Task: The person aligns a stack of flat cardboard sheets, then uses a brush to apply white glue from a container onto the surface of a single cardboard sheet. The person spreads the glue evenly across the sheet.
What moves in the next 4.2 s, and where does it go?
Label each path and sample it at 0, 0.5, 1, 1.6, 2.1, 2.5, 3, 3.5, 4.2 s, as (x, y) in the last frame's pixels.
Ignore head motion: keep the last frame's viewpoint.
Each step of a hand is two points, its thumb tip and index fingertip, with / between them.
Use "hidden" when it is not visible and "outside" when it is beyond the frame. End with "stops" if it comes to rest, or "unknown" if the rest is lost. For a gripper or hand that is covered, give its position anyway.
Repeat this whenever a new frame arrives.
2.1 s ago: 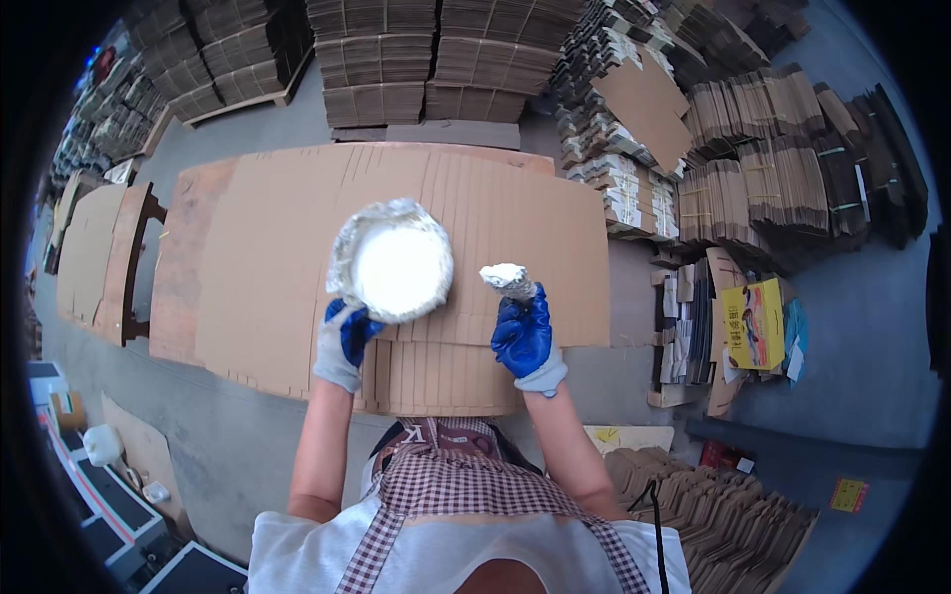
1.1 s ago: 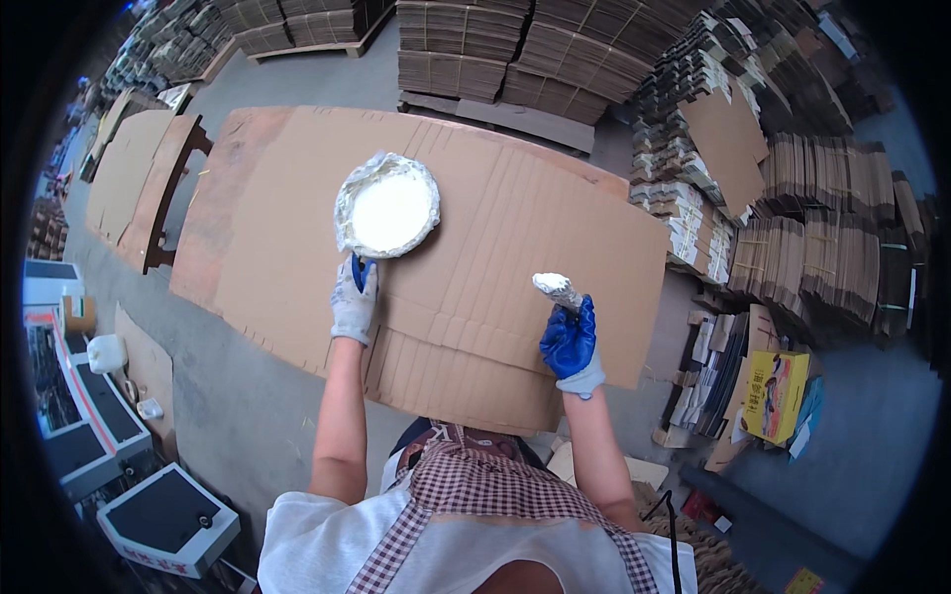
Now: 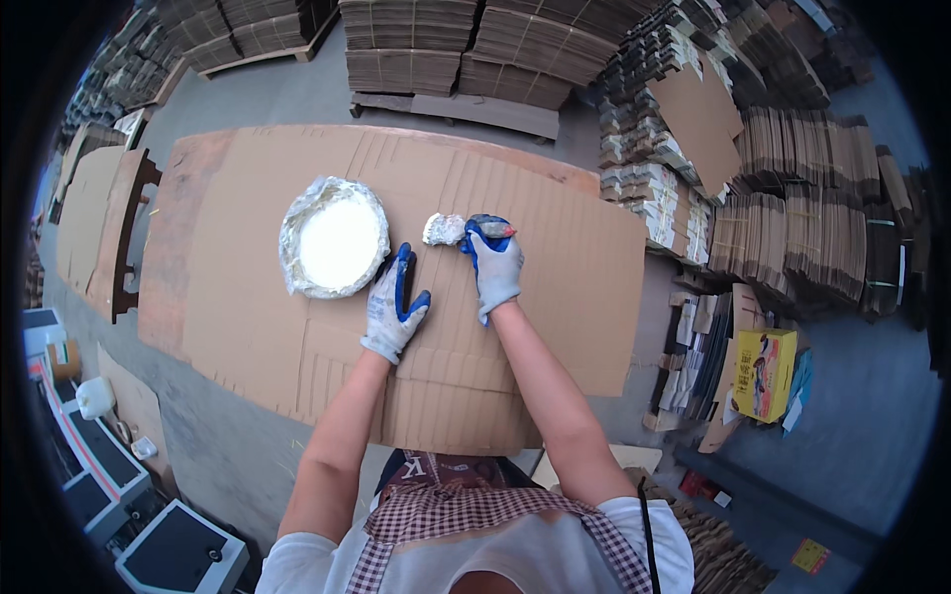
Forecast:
glue brush: (464, 230) (620, 287) (665, 299) (443, 271) (538, 304) (578, 336) (522, 340) (554, 320) (641, 309)
left hand: (430, 295)/(408, 251) (419, 295)/(404, 254) (418, 292)/(399, 251) (419, 290)/(402, 251) (418, 291)/(400, 251) (414, 286)/(400, 250) (411, 287)/(398, 250) (407, 288)/(394, 251) unknown
right hand: (473, 232)/(485, 225) (624, 290)/(640, 290) (665, 300)/(680, 300) (447, 285)/(466, 261) (538, 314)/(555, 302) (607, 325)/(605, 328) (534, 358)/(540, 340) (565, 336)/(576, 314) (626, 305)/(639, 298)

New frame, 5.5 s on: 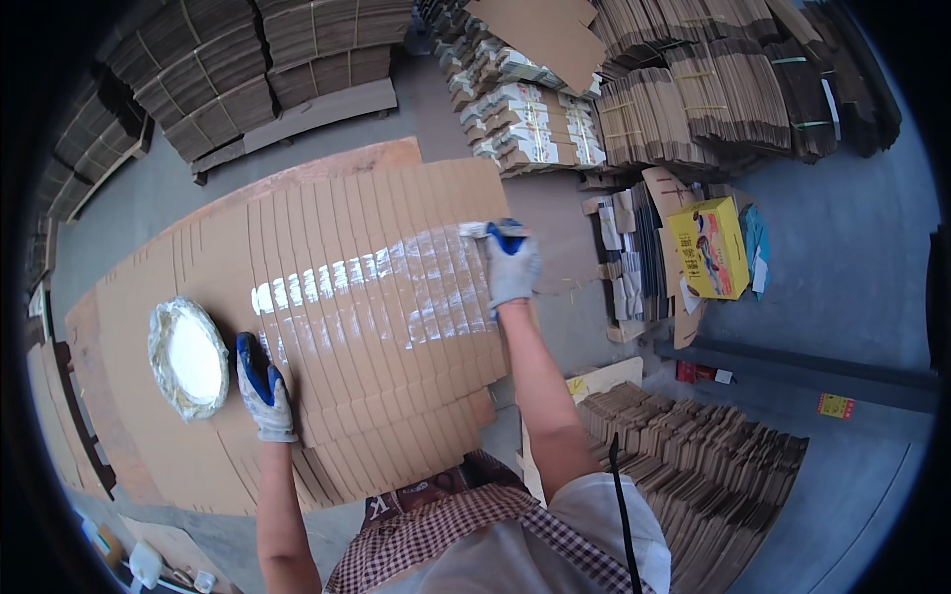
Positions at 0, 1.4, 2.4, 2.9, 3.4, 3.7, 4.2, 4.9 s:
glue brush: (493, 230) (522, 331) (419, 357) (383, 344) (259, 298) (270, 293) (281, 357) (307, 423)
left hand: (272, 369)/(244, 342) (271, 365)/(243, 337) (278, 362)/(249, 333) (283, 362)/(252, 333) (290, 360)/(256, 333) (290, 363)/(255, 333) (277, 367)/(249, 334) (245, 380)/(250, 337)
right hand: (485, 236)/(505, 228) (518, 337)/(534, 328) (426, 383)/(419, 363) (408, 362)/(394, 344) (261, 318)/(262, 285) (266, 306)/(270, 276) (281, 375)/(277, 344) (305, 428)/(298, 403)

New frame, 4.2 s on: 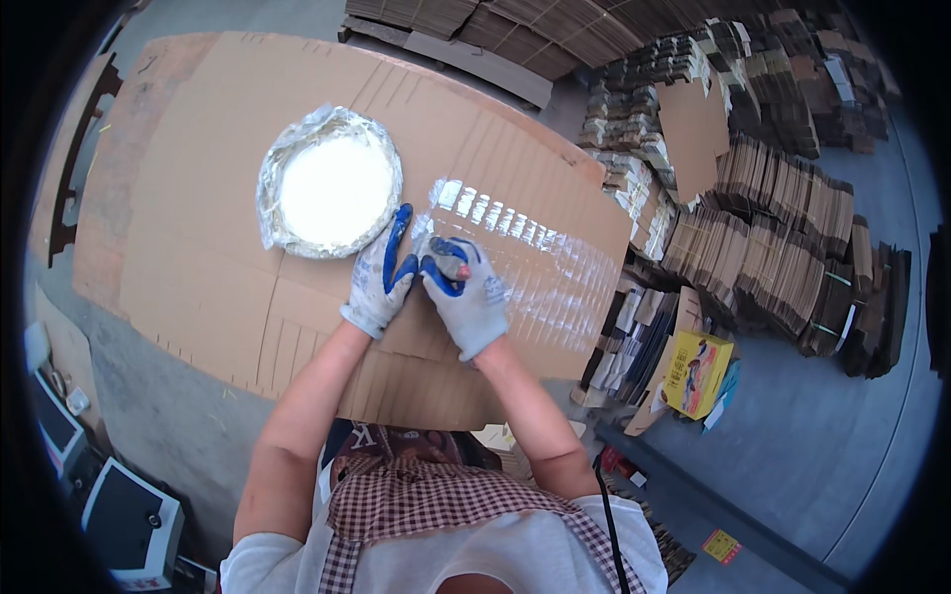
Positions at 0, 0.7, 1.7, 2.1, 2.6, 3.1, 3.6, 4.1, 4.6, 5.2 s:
glue brush: (441, 255) (411, 327) (438, 331) (438, 301) (488, 264) (480, 251) (465, 190) (458, 203) (439, 248) (424, 304)
left hand: (415, 259)/(404, 211) (392, 251)/(404, 214) (393, 248)/(404, 214) (395, 247)/(405, 213) (395, 247)/(400, 212) (398, 248)/(397, 215) (407, 253)/(403, 216) (409, 254)/(404, 215) (405, 254)/(402, 214) (397, 251)/(401, 215)
right hand: (428, 271)/(446, 241) (403, 331)/(416, 304) (435, 375)/(435, 343) (444, 344)/(443, 313) (469, 279)/(490, 255) (466, 255)/(487, 232) (455, 200)/(476, 178) (443, 213)/(463, 189) (427, 255)/(440, 232) (409, 306)/(420, 281)

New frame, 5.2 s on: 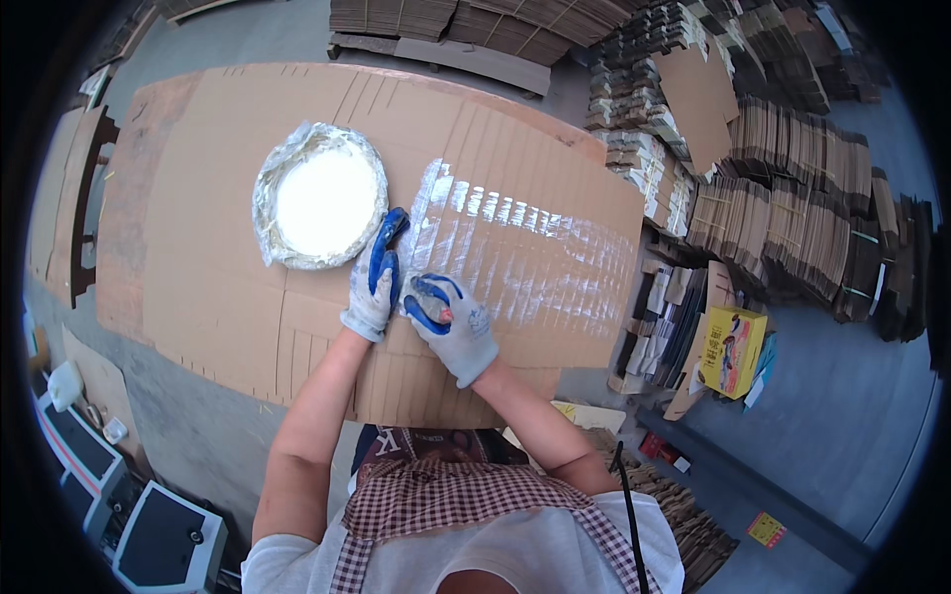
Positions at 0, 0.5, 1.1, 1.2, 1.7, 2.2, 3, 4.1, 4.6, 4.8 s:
glue brush: (426, 303) (478, 230) (473, 203) (474, 202) (485, 175) (492, 209) (518, 199) (593, 236) (513, 234) (537, 241)
right hand: (412, 307)/(421, 280) (454, 236)/(475, 210) (460, 207)/(483, 190) (457, 202)/(482, 188) (460, 176)/(489, 169) (491, 215)/(514, 207) (517, 203)/(541, 202) (575, 234)/(592, 227) (502, 243)/(523, 224) (514, 248)/(532, 229)

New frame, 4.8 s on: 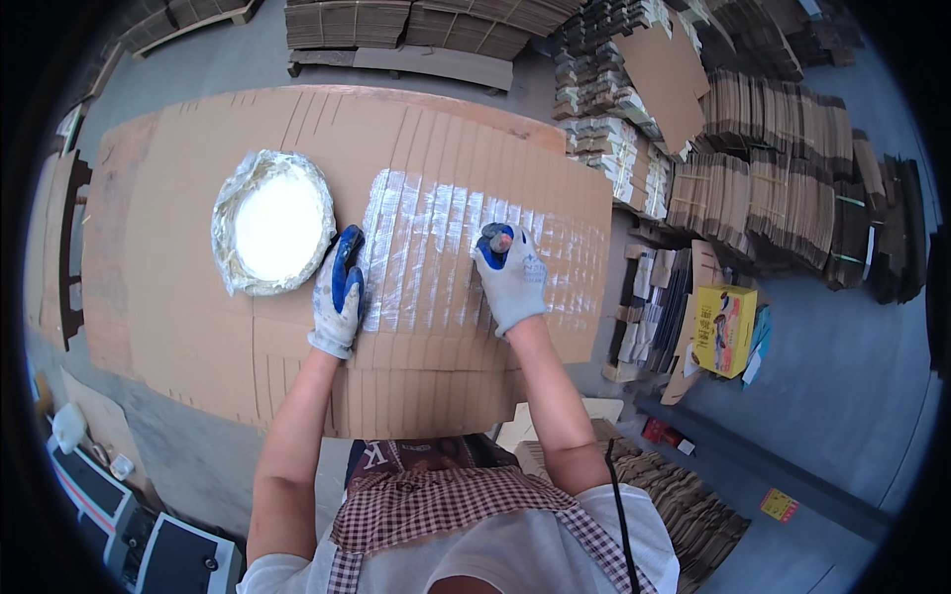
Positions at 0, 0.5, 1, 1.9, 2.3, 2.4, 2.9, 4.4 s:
glue brush: (496, 242) (462, 252) (482, 228) (526, 208) (548, 218) (500, 210) (427, 247) (526, 205)
right hand: (473, 251)/(491, 230) (457, 264)/(474, 239) (464, 234)/(489, 217) (506, 203)/(530, 203) (532, 216)/(553, 209) (487, 211)/(508, 193) (439, 250)/(440, 226) (518, 205)/(540, 202)

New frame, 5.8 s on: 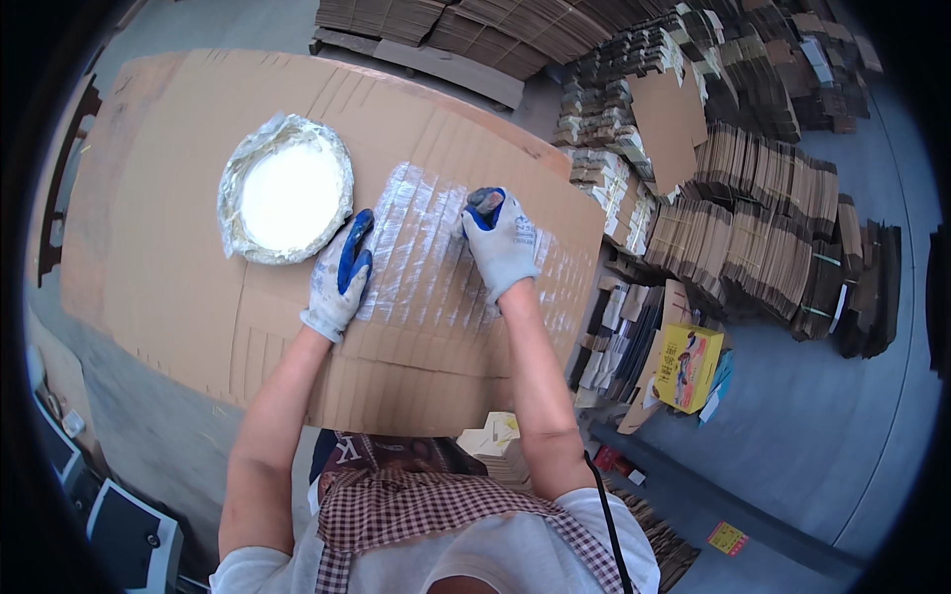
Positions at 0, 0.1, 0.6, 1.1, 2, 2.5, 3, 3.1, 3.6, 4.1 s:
glue brush: (481, 206) (463, 195) (477, 261) (443, 302) (447, 329) (473, 343) (482, 349) (506, 350) (479, 320) (488, 289)
right hand: (463, 211)/(476, 201) (453, 203)/(467, 192) (459, 266)/(474, 257) (432, 310)/(450, 291) (426, 336)/(449, 319) (459, 345)/(482, 331) (474, 355)/(494, 340) (489, 353)/(512, 339) (469, 331)/(484, 310) (474, 301)/(493, 280)

